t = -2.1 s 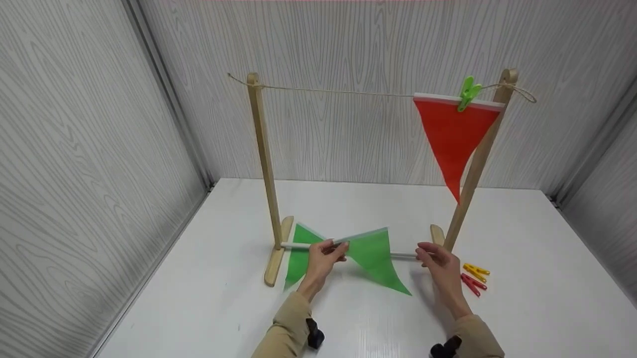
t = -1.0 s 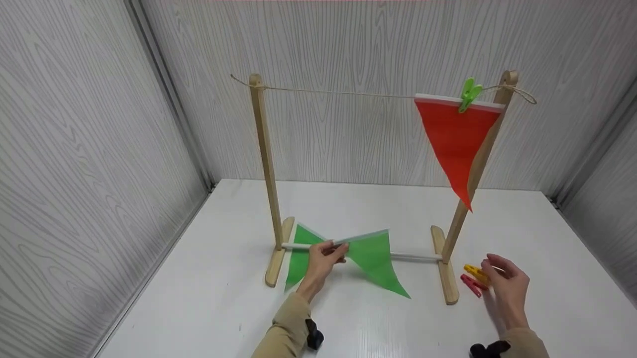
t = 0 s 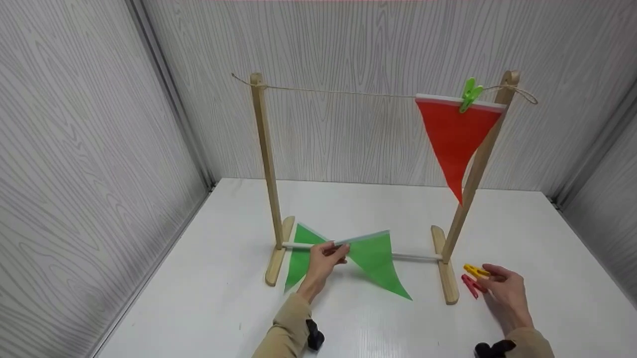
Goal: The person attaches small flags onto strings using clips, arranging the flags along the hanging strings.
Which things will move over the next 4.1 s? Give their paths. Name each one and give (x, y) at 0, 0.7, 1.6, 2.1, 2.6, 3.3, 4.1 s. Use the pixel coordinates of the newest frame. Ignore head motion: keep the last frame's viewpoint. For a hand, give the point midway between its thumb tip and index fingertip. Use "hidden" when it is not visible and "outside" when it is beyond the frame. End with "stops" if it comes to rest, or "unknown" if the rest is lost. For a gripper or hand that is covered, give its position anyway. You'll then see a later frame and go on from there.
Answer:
green triangular flag: (375, 260) (375, 259) (374, 257) (371, 249) (367, 231) (363, 213) (361, 189)
yellow clothespin: (477, 271) (477, 269) (475, 255) (477, 246) (473, 238) (481, 225) (480, 203)
left hand: (344, 243) (345, 242) (344, 242) (342, 233) (337, 219) (332, 194) (326, 168)
right hand: (477, 268) (477, 268) (474, 254) (479, 240) (480, 232) (489, 220) (487, 198)

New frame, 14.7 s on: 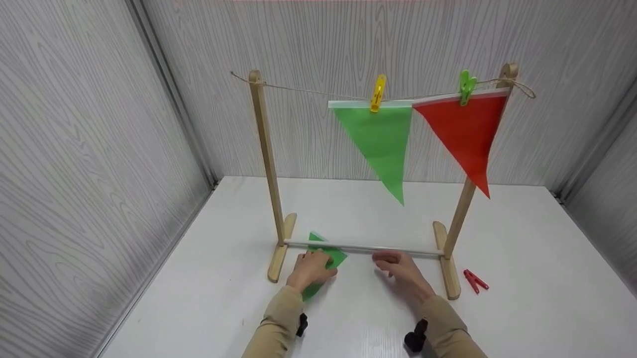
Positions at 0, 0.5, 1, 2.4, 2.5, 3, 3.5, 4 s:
green triangular flag: (322, 260) (335, 270) (345, 274) (371, 278) stops
left hand: (330, 261) (337, 264) (339, 269) (342, 252) (343, 254) (339, 260) (340, 257) (342, 252)

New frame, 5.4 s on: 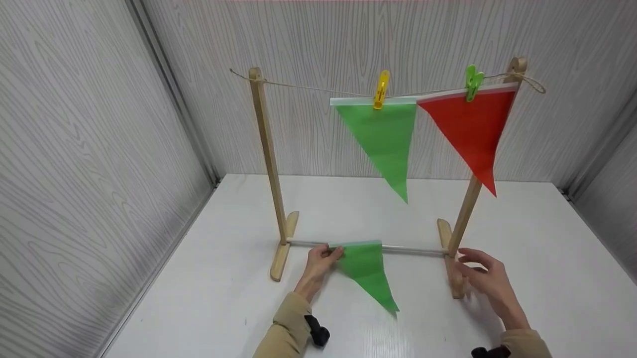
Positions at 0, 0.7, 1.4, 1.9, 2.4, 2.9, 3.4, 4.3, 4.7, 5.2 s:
green triangular flag: (368, 268) (368, 269) (369, 269) (369, 268) (369, 269) (368, 270) (354, 249) (328, 202) (316, 191) (310, 172)
red clothespin: (480, 280) (480, 280) (478, 278) (478, 279) (474, 277) (473, 262) (469, 247) (452, 226) (438, 210) (416, 185)
left hand: (337, 246) (335, 247) (335, 247) (334, 248) (338, 247) (338, 247) (325, 229) (292, 185) (280, 166) (270, 147)
right hand: (451, 252) (474, 267) (474, 274) (476, 277) (475, 275) (472, 263) (465, 244) (459, 222) (447, 207) (426, 179)

